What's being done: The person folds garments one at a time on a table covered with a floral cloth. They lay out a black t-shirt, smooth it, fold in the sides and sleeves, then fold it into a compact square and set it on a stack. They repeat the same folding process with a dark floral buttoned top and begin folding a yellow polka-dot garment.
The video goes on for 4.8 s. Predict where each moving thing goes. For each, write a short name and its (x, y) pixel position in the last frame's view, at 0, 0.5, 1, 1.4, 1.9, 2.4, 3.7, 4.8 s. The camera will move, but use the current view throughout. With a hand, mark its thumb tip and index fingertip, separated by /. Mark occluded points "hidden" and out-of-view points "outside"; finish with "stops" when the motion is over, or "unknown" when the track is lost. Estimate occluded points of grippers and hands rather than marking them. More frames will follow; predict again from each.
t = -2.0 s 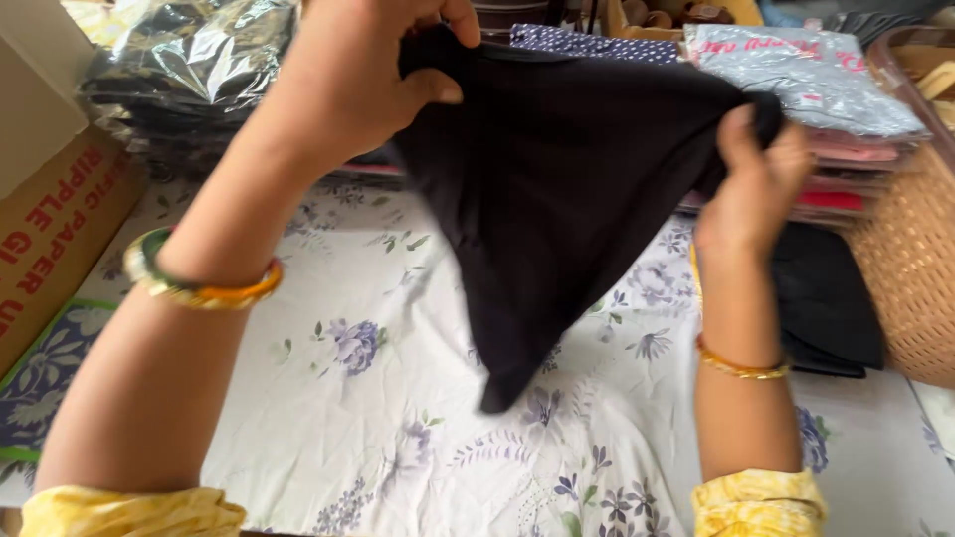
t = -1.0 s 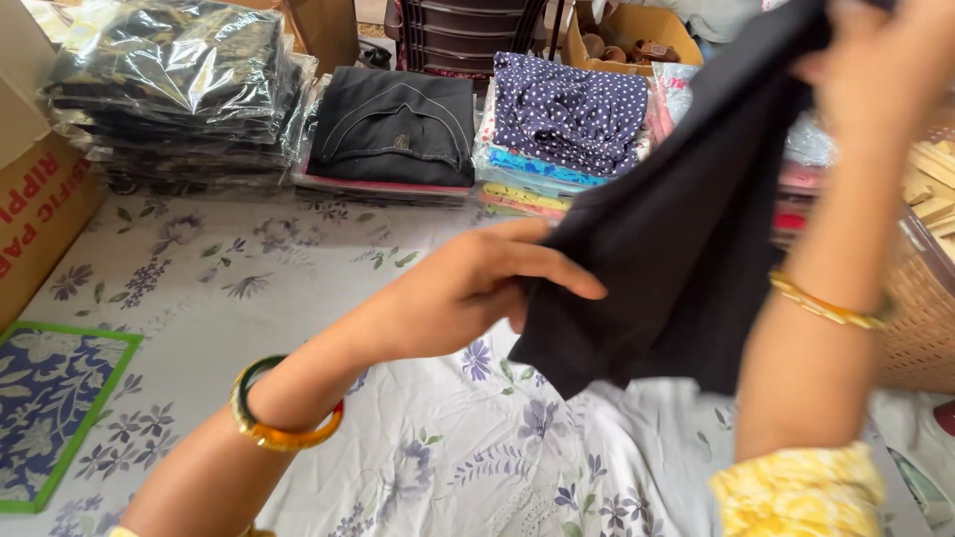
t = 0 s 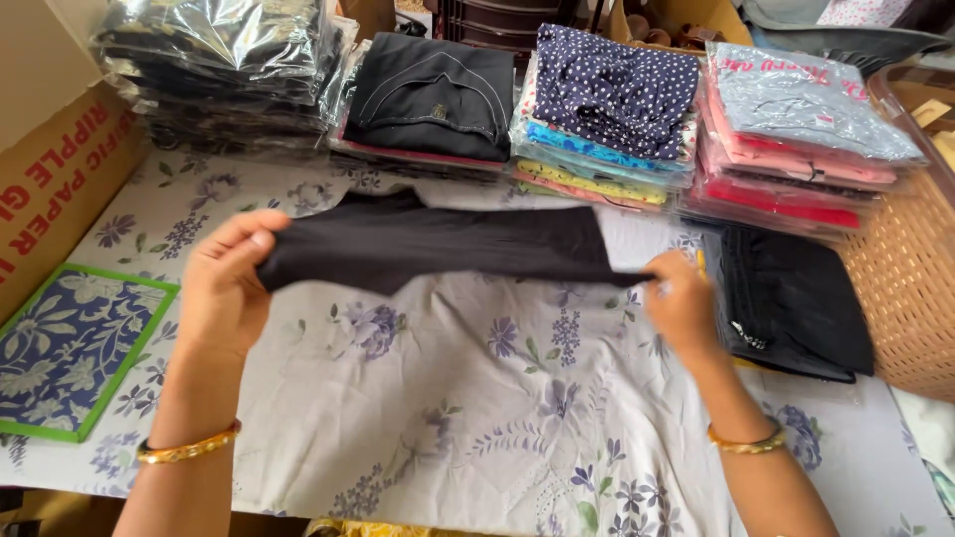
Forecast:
black t-shirt with white lettering: (455, 246) (487, 309) (509, 215) (481, 346) (502, 365) (495, 306) (492, 299) (492, 299)
left hand: (265, 238)/(275, 223) (288, 174)/(283, 100) (333, 159)/(337, 124) (314, 429)/(328, 395) (396, 249)/(383, 227) (376, 184)/(373, 172) (460, 367)/(459, 317) (373, 190)/(377, 170)
right hand: (659, 280)/(650, 271) (752, 207)/(742, 191) (731, 219)/(734, 200) (683, 420)/(673, 400) (612, 279)/(614, 260) (609, 222)/(615, 201) (528, 377)/(531, 327) (560, 246)/(569, 215)

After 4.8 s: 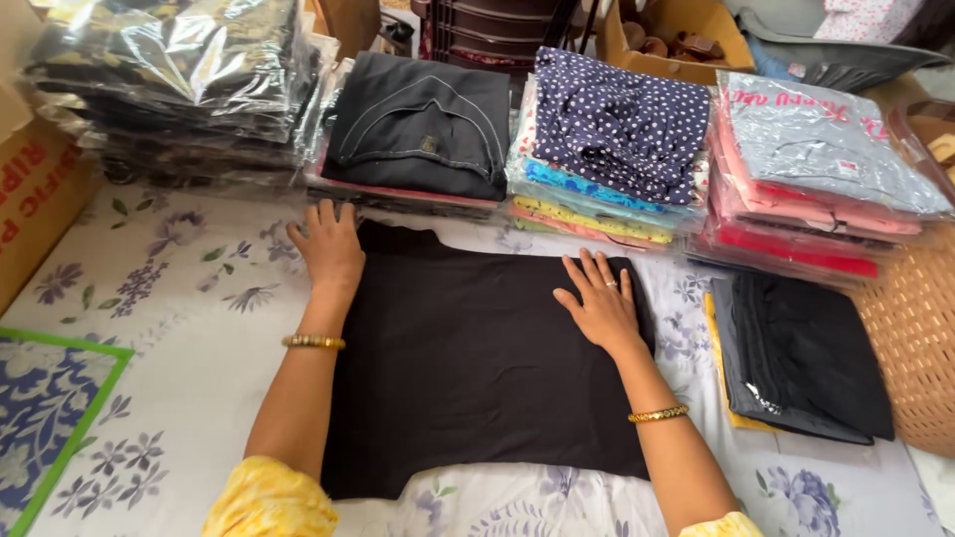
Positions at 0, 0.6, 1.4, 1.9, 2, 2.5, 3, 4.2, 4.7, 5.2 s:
black t-shirt with white lettering: (485, 358) (485, 358) (485, 358) (485, 362) (488, 345) (488, 342) (481, 335) (483, 330) (496, 336) (483, 339)
left hand: (352, 239)/(356, 217) (419, 302)/(405, 260) (318, 484)/(306, 435) (307, 476)/(304, 466) (311, 420)/(306, 409) (330, 404)/(339, 350) (311, 380)/(334, 349) (346, 273)/(344, 253) (372, 239)/(364, 225) (354, 250)/(349, 235)
right hand: (555, 296)/(564, 260) (608, 310)/(629, 280) (649, 479)/(652, 438) (675, 461)/(664, 451) (672, 428)/(663, 416) (656, 412)/(655, 368) (653, 399)/(664, 375) (628, 311)/(623, 284) (618, 276)/(610, 254) (627, 299)/(630, 296)

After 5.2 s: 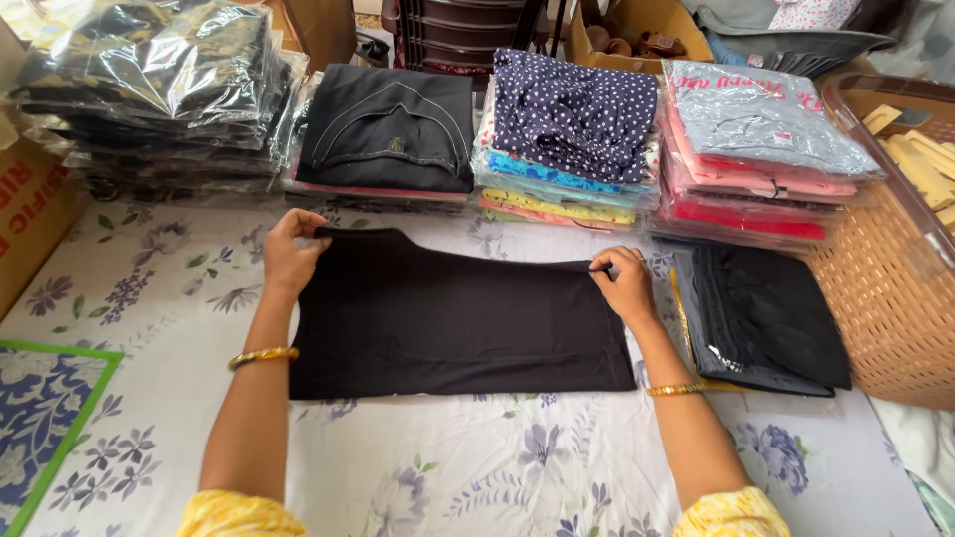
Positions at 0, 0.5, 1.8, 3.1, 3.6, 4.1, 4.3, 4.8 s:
black t-shirt with white lettering: (460, 321) (455, 329) (452, 339) (402, 337) (365, 342) (350, 346) (358, 340) (357, 340)
left hand: (328, 241)/(322, 227) (315, 292)/(326, 283) (413, 313)/(402, 282) (540, 416)/(520, 339) (296, 400)/(308, 356) (280, 415)/(250, 376) (283, 385)/(238, 350) (289, 362)/(273, 345)
right hand: (593, 271)/(596, 267) (608, 298)/(603, 292) (606, 294)/(612, 268) (511, 263)/(505, 234) (346, 277)/(316, 257) (313, 266)/(294, 248) (314, 291)/(295, 260) (391, 267)/(383, 245)

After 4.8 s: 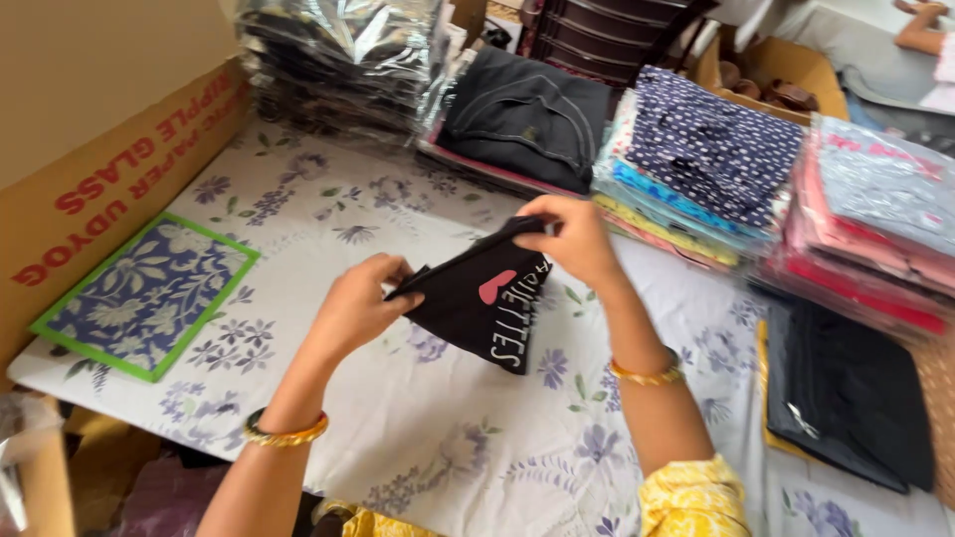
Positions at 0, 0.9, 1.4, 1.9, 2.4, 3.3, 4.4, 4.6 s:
black t-shirt with white lettering: (480, 298) (632, 296) (605, 347) (605, 347) (605, 347) (591, 351) stops
left hand: (419, 299)/(408, 280) (569, 319)/(583, 311) (602, 298)/(610, 284) (606, 340)/(609, 293) (567, 412)/(574, 349) (557, 257)/(567, 240) (567, 260)/(591, 239) (567, 258)/(588, 239)
right hand: (523, 242)/(522, 220) (686, 367)/(693, 352) (629, 322)/(631, 296) (620, 340)/(638, 302) (624, 433)/(638, 384) (676, 309)/(679, 288) (669, 305)/(674, 289) (670, 305)/(683, 285)

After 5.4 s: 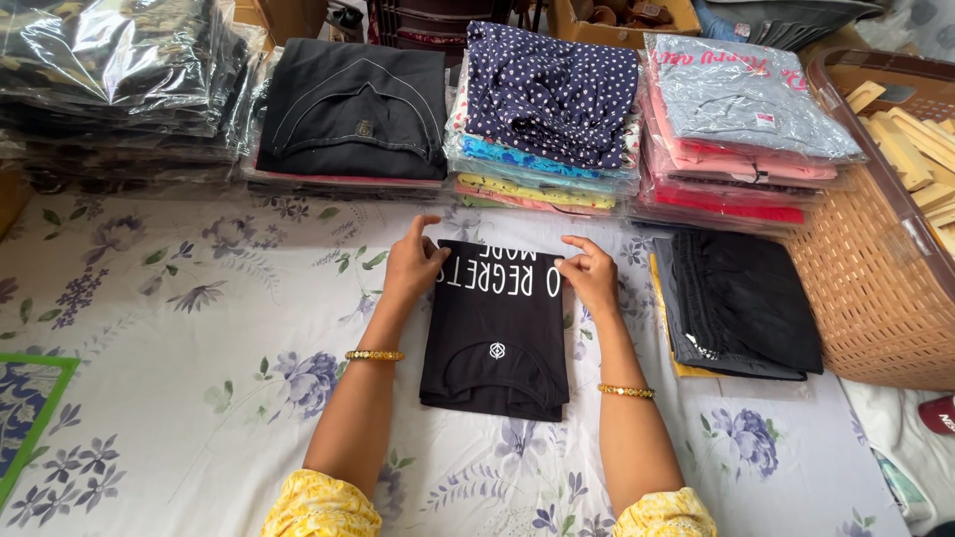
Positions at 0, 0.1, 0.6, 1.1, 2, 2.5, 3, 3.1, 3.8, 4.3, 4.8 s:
left hand: (446, 249)/(434, 221) (446, 251)/(433, 222) (446, 284)/(432, 242) (444, 311)/(430, 264) (437, 373)/(433, 310) (436, 282)/(429, 257) (439, 249)/(429, 226) (438, 255)/(430, 228) (481, 325)/(476, 278) (436, 477)/(436, 397) (481, 326)/(485, 291)
right hand: (559, 261)/(563, 240) (557, 264)/(563, 239) (559, 311)/(563, 275) (559, 332)/(564, 293) (563, 394)/(564, 337) (553, 304)/(559, 278) (549, 264)/(561, 248) (550, 269)/(562, 250) (514, 327)/(522, 284) (536, 474)/(545, 403) (502, 351)/(508, 305)

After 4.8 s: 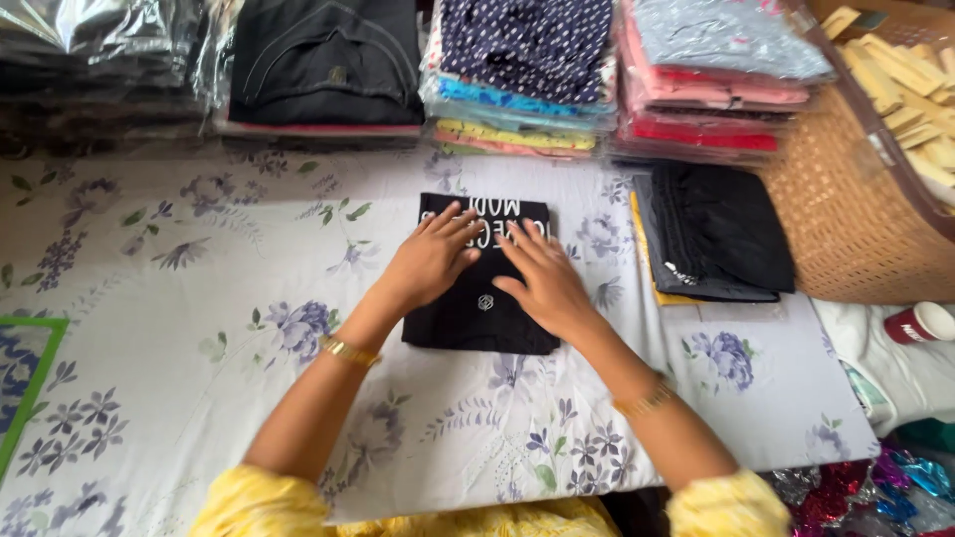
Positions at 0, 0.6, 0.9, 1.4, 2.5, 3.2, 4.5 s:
black t-shirt with white lettering: (483, 274) (483, 274) (483, 274) (489, 274) (509, 248) (828, 140) (747, 250)
left hand: (475, 260)/(478, 227) (471, 310)/(468, 256) (450, 382)/(448, 314) (448, 359)/(454, 322) (433, 287)/(458, 254) (764, 126)/(813, 65) (698, 251)/(683, 203)
right hand: (497, 283)/(502, 240) (527, 301)/(532, 253) (535, 375)/(539, 314) (551, 355)/(528, 331) (595, 281)/(579, 271) (941, 146)/(942, 121) (804, 266)/(824, 251)

